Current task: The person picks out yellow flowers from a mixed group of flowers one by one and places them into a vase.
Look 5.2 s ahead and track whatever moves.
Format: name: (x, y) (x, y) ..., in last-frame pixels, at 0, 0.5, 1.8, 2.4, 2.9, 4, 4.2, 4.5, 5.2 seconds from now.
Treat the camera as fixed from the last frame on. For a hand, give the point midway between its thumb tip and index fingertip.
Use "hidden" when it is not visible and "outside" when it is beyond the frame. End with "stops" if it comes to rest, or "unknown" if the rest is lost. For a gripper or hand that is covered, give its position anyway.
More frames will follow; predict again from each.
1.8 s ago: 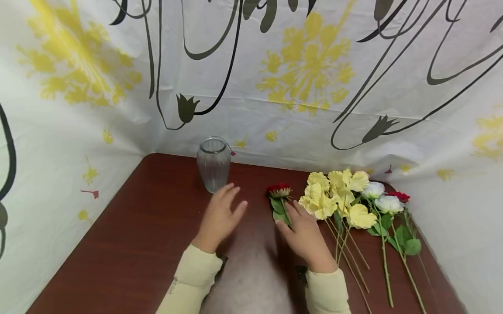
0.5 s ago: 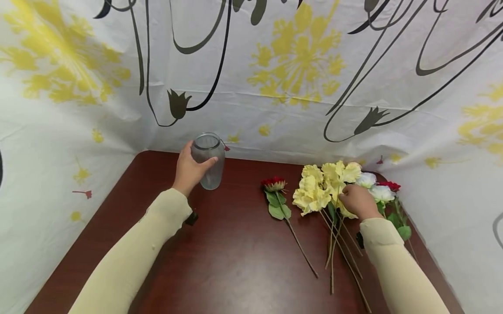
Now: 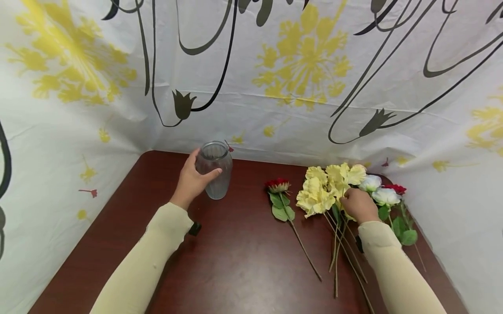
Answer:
clear glass vase: (215, 170) (224, 184) (233, 195) (232, 195) (233, 195) (233, 194) (232, 194) (235, 195) (242, 199)
yellow flower with long bare stem: (344, 178) (345, 178) (346, 171) (352, 146) (375, 132) (418, 112) (430, 113) (447, 131) (446, 135)
left hand: (214, 158) (225, 173) (231, 186) (231, 186) (231, 186) (231, 186) (232, 186) (234, 187) (241, 190)
right hand: (351, 202) (350, 203) (350, 195) (357, 175) (369, 165) (391, 153) (392, 154) (389, 160) (376, 155)

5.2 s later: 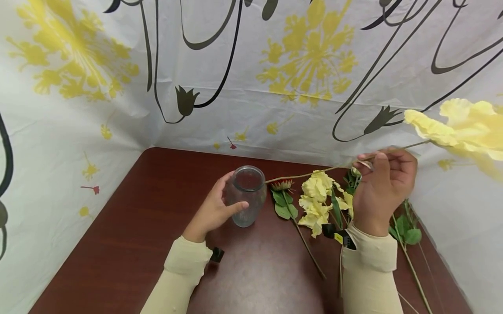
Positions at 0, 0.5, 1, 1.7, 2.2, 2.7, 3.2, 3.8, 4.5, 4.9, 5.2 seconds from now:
yellow flower with long bare stem: (465, 129) (407, 131) (362, 142) (309, 147) (287, 130) stops
right hand: (385, 152) (347, 155) (314, 162) (280, 172) (281, 183) (298, 192) (341, 198) (349, 224) (341, 226) (340, 226) (338, 229)

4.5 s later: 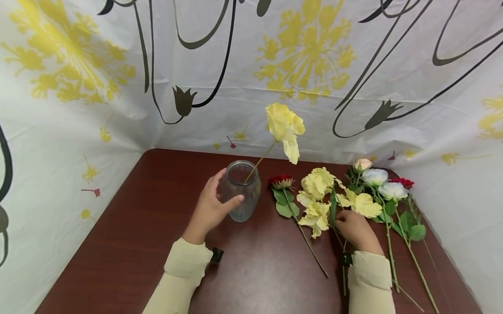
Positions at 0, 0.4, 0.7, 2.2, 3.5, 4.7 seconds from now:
yellow flower with green leaf: (317, 185) (317, 185) (317, 184) (334, 164) (379, 151) (376, 150)
right hand: (343, 224) (342, 223) (340, 227) (341, 212) (350, 192) (347, 187)

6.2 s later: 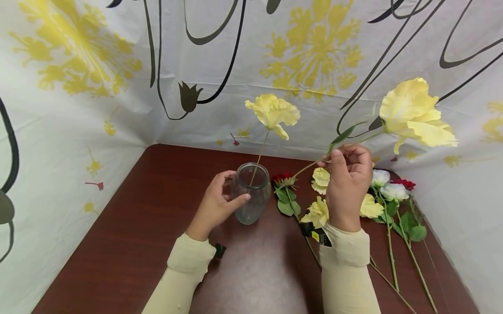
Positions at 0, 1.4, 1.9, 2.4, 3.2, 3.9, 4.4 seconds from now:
yellow flower with green leaf: (413, 116) (315, 120) (302, 136) (289, 160) (291, 154) stops
right hand: (342, 150) (284, 158) (275, 167) (280, 173) (319, 192) (340, 228) (342, 231)

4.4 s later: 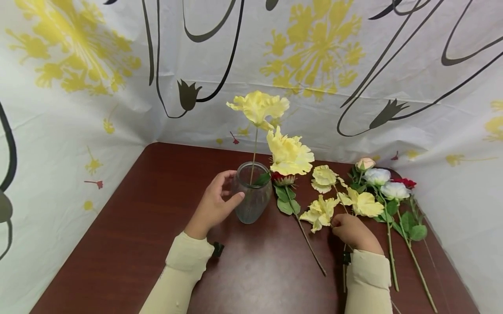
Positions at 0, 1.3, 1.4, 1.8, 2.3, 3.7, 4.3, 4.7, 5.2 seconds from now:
yellow flower with curved bare stem: (319, 213) (338, 181) (342, 180) (351, 172) (361, 170) (370, 165) (401, 162) (432, 157) (462, 144)
right hand: (341, 230) (342, 205) (343, 204) (349, 197) (351, 194) (351, 187) (366, 179) (384, 171) (402, 159)

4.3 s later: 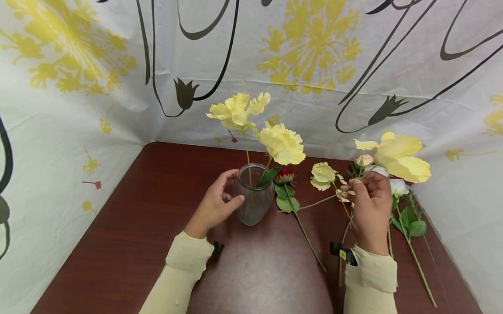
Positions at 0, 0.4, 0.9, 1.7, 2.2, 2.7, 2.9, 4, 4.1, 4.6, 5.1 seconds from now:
yellow flower with curved bare stem: (399, 158) (429, 152) (460, 139) (372, 126) (353, 130) (330, 130) (317, 146) (308, 152) stops
right hand: (365, 176) (382, 168) (401, 155) (331, 151) (315, 155) (300, 163) (291, 170) (328, 187) (334, 190) (341, 199) (340, 200)

